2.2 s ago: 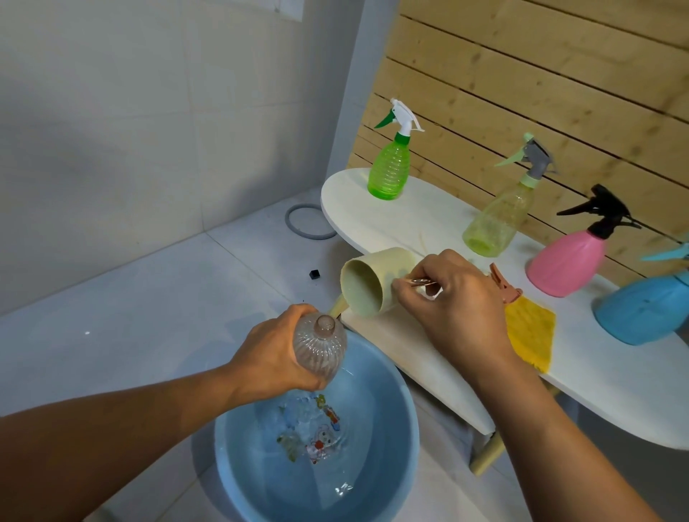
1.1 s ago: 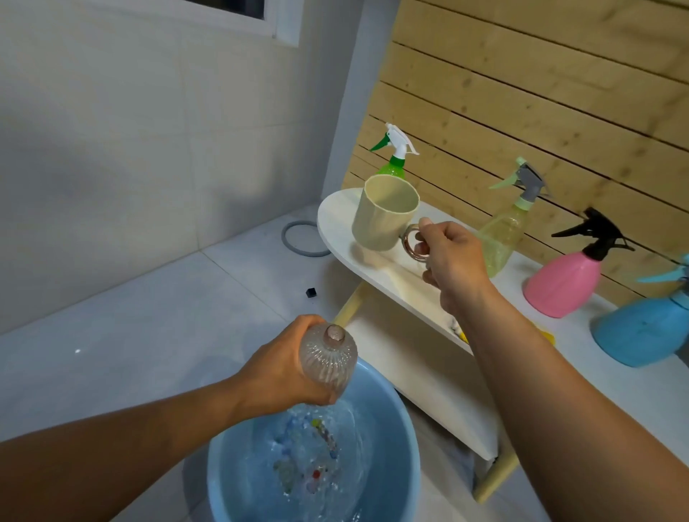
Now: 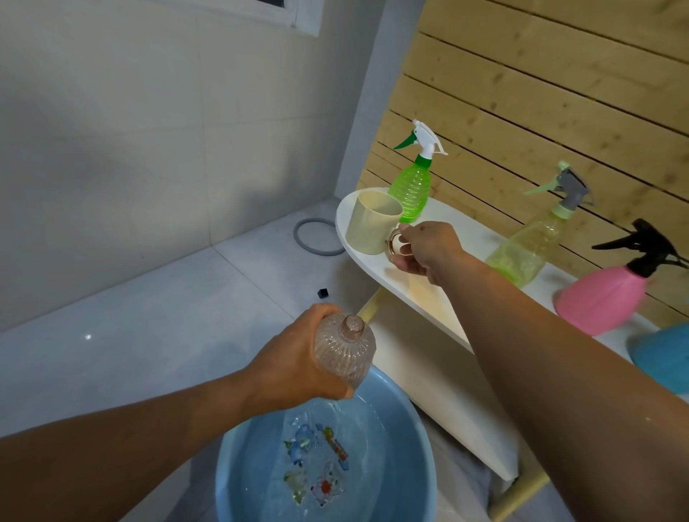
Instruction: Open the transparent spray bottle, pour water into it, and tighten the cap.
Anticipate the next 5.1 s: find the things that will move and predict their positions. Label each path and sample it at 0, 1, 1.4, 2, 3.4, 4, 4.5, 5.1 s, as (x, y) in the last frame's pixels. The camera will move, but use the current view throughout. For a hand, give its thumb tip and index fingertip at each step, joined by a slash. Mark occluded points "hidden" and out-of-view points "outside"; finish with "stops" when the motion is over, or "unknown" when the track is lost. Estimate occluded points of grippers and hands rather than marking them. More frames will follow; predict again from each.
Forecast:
transparent ribbed bottle: (344, 349) (355, 343) (360, 345) (358, 353) (352, 354) (364, 353) (366, 363) (427, 295)
salmon-orange spray head: (539, 332) (539, 332) (534, 340) (521, 321) (484, 246) (397, 301) (388, 327) (474, 222)
left hand: (357, 397)/(348, 315) (364, 388)/(355, 309) (369, 389)/(361, 309) (367, 400)/(358, 318) (364, 404)/(352, 319) (375, 399)/(366, 313) (370, 408)/(370, 316) (426, 329)/(449, 237)
right hand: (400, 228)/(402, 234) (493, 280)/(518, 291) (522, 313)/(525, 333) (492, 308)/(519, 307) (426, 245)/(450, 207) (375, 307)/(389, 288) (374, 342)/(382, 328) (430, 257)/(441, 225)

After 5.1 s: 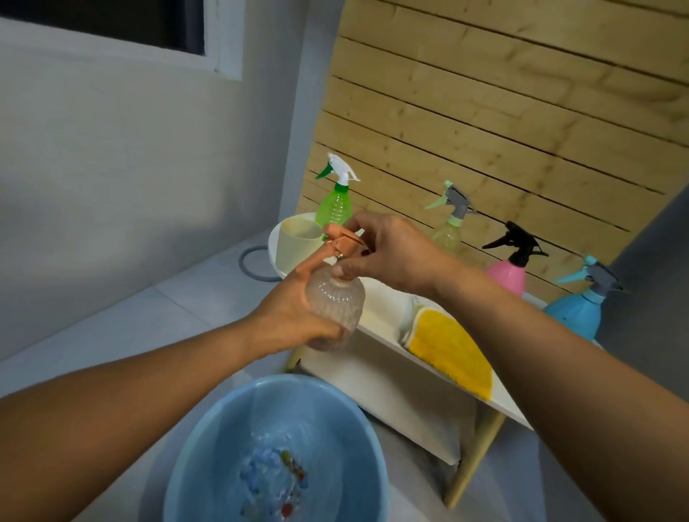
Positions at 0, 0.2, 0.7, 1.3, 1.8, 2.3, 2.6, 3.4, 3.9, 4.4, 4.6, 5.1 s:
transparent ribbed bottle: (335, 303) (366, 288) (389, 295) (385, 297) (385, 297) (385, 297) (385, 297) (384, 295) (393, 268) (386, 224) (386, 228) (384, 233)
salmon-orange spray head: (342, 241) (375, 229) (399, 241) (410, 248) (409, 248) (409, 247) (408, 247) (397, 240) (400, 214) (393, 175) (393, 184) (389, 191)
left hand: (343, 334)/(350, 252) (374, 317)/(374, 245) (397, 317)/(391, 265) (402, 236)/(405, 228) (401, 235)/(406, 229) (401, 236)/(405, 229) (401, 236)/(405, 229) (403, 321)/(380, 275) (403, 298)/(380, 256) (395, 235)/(362, 218) (393, 243)/(370, 232) (391, 246)/(367, 236)
right hand: (333, 272)/(341, 244) (364, 253)/(374, 225) (386, 255)/(408, 227) (390, 259)/(410, 240) (384, 257)/(400, 252) (394, 260)/(396, 258) (395, 258)/(395, 253) (389, 261)/(396, 266) (399, 213)/(405, 220) (391, 174)/(401, 174) (391, 184)/(400, 184) (388, 190)/(396, 188)

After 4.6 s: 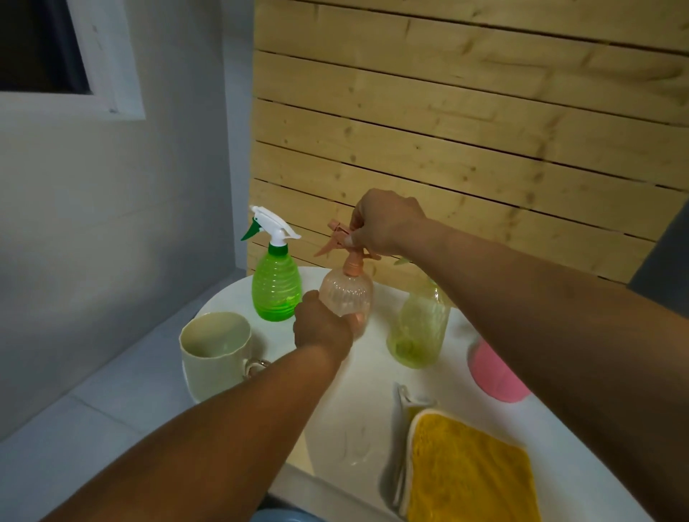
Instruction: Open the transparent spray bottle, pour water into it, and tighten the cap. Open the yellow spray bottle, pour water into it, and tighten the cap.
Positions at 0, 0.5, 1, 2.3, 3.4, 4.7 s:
transparent ribbed bottle: (347, 298) (345, 302) (349, 300) (338, 319) stops
translucent yellow bottle: (420, 327) (420, 327) (420, 327) (284, 519) outside outside
grey and pale green spray head: (442, 261) (442, 261) (442, 261) (390, 349) (424, 403) (488, 457)
left hand: (360, 314)/(328, 300) (359, 318)/(325, 306) (368, 320)/(321, 277) outside/(269, 455) (66, 514)/outside outside
right hand: (342, 239)/(355, 235) (341, 246)/(351, 240) (402, 254)/(433, 243) (349, 439)/(370, 392) (352, 482)/(362, 402) (460, 419)/(520, 406)

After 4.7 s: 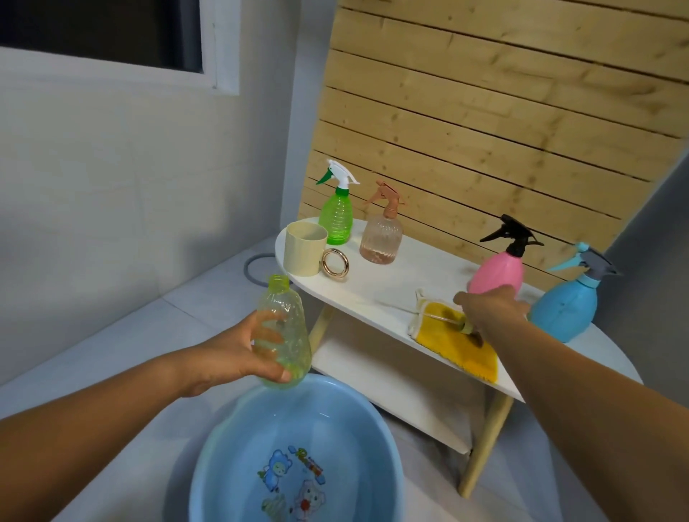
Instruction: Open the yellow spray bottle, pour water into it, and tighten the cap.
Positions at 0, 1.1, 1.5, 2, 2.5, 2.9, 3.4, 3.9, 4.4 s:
cream mug with gold ring handle: (305, 249) (280, 284) (304, 377) (319, 429) (308, 436) (298, 417) (317, 350) (330, 323) (335, 325)
translucent yellow bottle: (282, 334) (261, 375) (254, 414) (260, 428) (245, 428) (250, 420) (261, 384) (280, 387) (288, 384)
left hand: (290, 378)/(289, 315) (269, 413)/(277, 367) (254, 455)/(266, 404) (262, 466)/(271, 411) (250, 460)/(254, 404) (253, 455)/(257, 402) (251, 424)/(269, 372) (285, 425)/(287, 370) (295, 421)/(296, 362)
right hand: (456, 300)/(497, 300) (312, 275)/(312, 290) (327, 366)/(333, 383) (333, 425)/(330, 435) (316, 440)/(315, 450) (326, 407)/(325, 419) (344, 330)/(358, 346) (359, 304)/(375, 319) (363, 307)/(381, 320)

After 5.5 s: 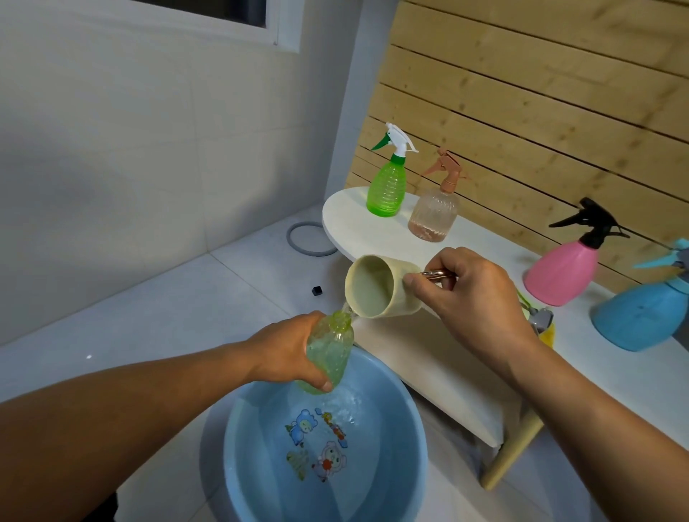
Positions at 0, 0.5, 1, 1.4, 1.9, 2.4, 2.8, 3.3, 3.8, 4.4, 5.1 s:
cream mug with gold ring handle: (382, 286) (381, 287) (380, 282) (376, 278) (369, 275) (354, 322) (342, 390) (335, 401) (332, 367) (356, 322) (369, 303)
translucent yellow bottle: (329, 351) (329, 351) (330, 350) (330, 350) (331, 350) (312, 371) (295, 395) (290, 391) (289, 384) (313, 371) (318, 364)
left hand: (333, 388)/(336, 330) (334, 389)/(336, 331) (334, 389)/(337, 331) (336, 389)/(337, 333) (339, 388)/(340, 332) (308, 403)/(320, 353) (298, 425)/(297, 372) (296, 418)/(295, 369) (296, 414)/(293, 366) (331, 401)/(314, 346) (338, 395)/(318, 340)
right hand: (409, 274)/(429, 286) (407, 276)/(425, 286) (405, 276)/(422, 283) (397, 283)/(414, 285) (389, 290)/(410, 293) (376, 309)/(393, 326) (362, 385)/(362, 398) (341, 411)/(340, 412) (358, 368)/(361, 385) (390, 308)/(405, 330) (401, 287)/(419, 303)

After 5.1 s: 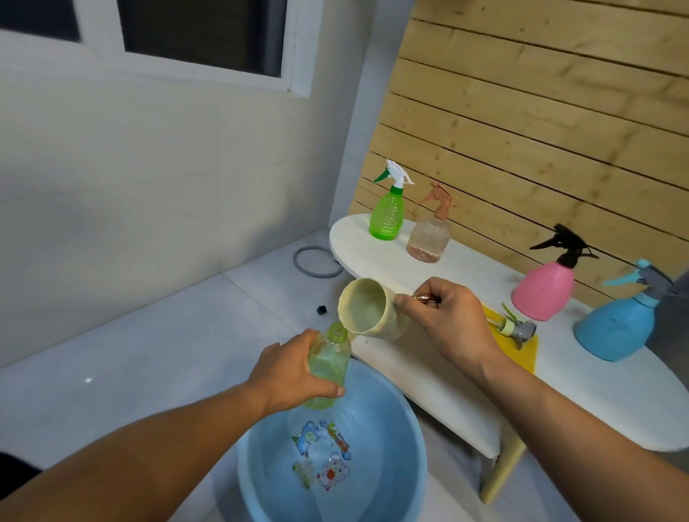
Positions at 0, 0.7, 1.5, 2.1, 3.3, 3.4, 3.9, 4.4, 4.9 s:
cream mug with gold ring handle: (372, 309) (378, 304) (378, 298) (378, 296) (360, 308) (358, 322) (350, 400) (339, 415) (335, 377)
translucent yellow bottle: (327, 365) (331, 365) (332, 363) (335, 362) (331, 372) (324, 374) (307, 382) (297, 376) (298, 384)
left hand: (346, 391)/(327, 345) (348, 392)/(329, 345) (350, 389)/(330, 345) (353, 390)/(331, 345) (346, 400)/(333, 353) (336, 401)/(325, 356) (316, 407)/(311, 368) (307, 400)/(301, 361) (309, 410)/(302, 370)
right hand: (399, 295)/(415, 309) (401, 291)/(417, 303) (400, 286)/(418, 295) (399, 288)/(415, 296) (380, 305)/(398, 316) (377, 313)/(395, 328) (368, 395)/(368, 408) (343, 425)/(344, 430) (357, 370)/(363, 384)

